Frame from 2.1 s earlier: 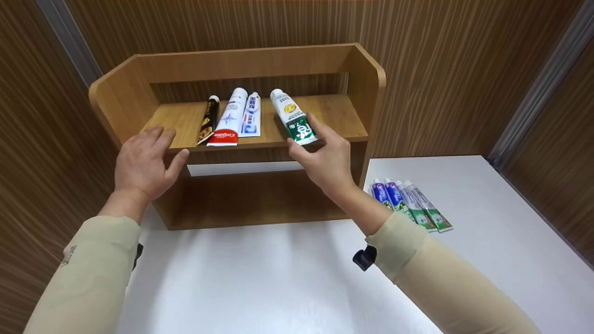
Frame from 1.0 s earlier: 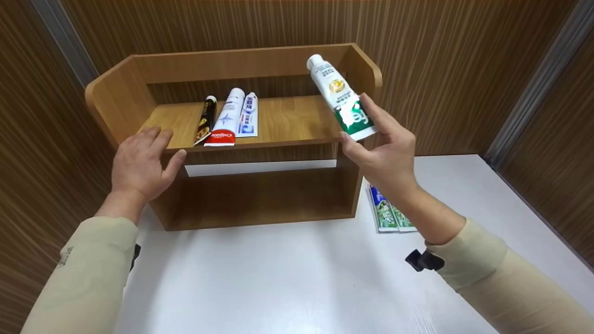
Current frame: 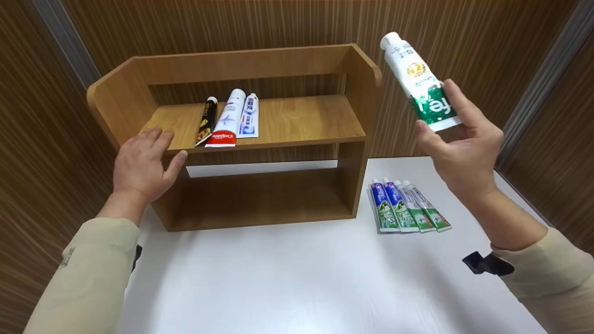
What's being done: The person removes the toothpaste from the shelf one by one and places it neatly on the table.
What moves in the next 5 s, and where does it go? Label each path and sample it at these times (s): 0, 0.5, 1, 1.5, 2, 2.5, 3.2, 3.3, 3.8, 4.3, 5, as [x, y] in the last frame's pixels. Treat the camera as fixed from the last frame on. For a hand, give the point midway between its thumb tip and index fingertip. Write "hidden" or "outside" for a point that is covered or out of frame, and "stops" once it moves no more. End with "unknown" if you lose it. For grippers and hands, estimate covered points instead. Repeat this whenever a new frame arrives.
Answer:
white and green toothpaste tube: [420, 81] [449, 95] [445, 125] [446, 150] [451, 164] [452, 175] [448, 185] [448, 185] [443, 190] [438, 195] [439, 196]
right hand: [438, 102] [464, 114] [461, 139] [460, 160] [463, 172] [463, 182] [459, 188] [459, 189] [452, 193] [447, 202] [452, 206]

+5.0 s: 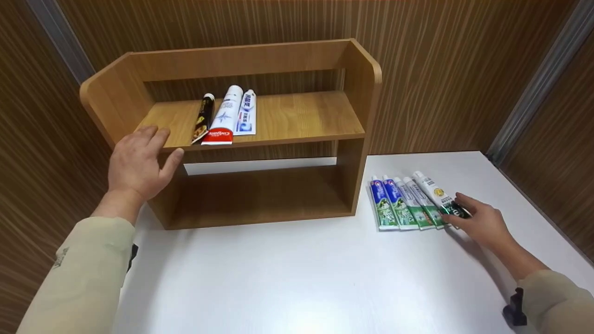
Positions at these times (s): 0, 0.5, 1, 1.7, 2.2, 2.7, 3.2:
white and green toothpaste tube: [439, 195] [439, 195] [437, 195] [426, 200] stops
right hand: [452, 204] [454, 205] [454, 203] [434, 183] [375, 170] [303, 138] [259, 118]

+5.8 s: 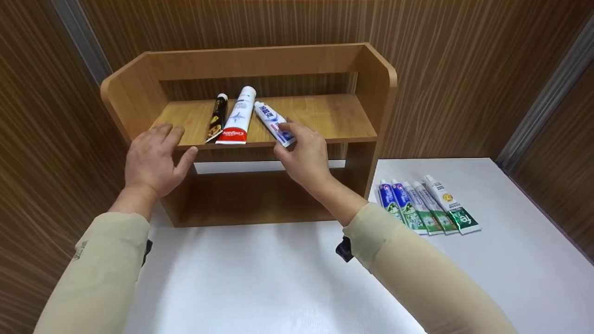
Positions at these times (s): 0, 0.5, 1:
white and blue toothpaste tube: hidden [280, 125] [292, 121]

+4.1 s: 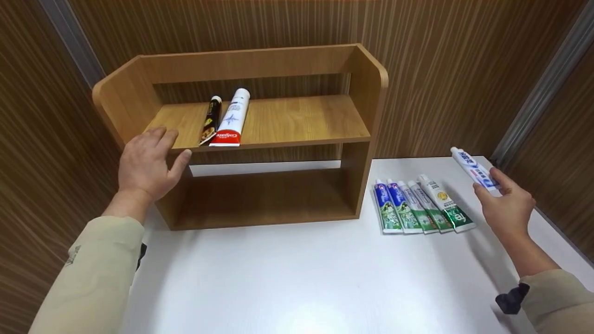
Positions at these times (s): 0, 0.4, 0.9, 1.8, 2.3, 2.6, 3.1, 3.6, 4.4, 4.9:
white and blue toothpaste tube: [475, 171] [476, 183] [471, 199] [466, 202] stops
right hand: [488, 172] [488, 182] [481, 194] [477, 200] [479, 205] [478, 205] [479, 206] [481, 193] [444, 146] unknown

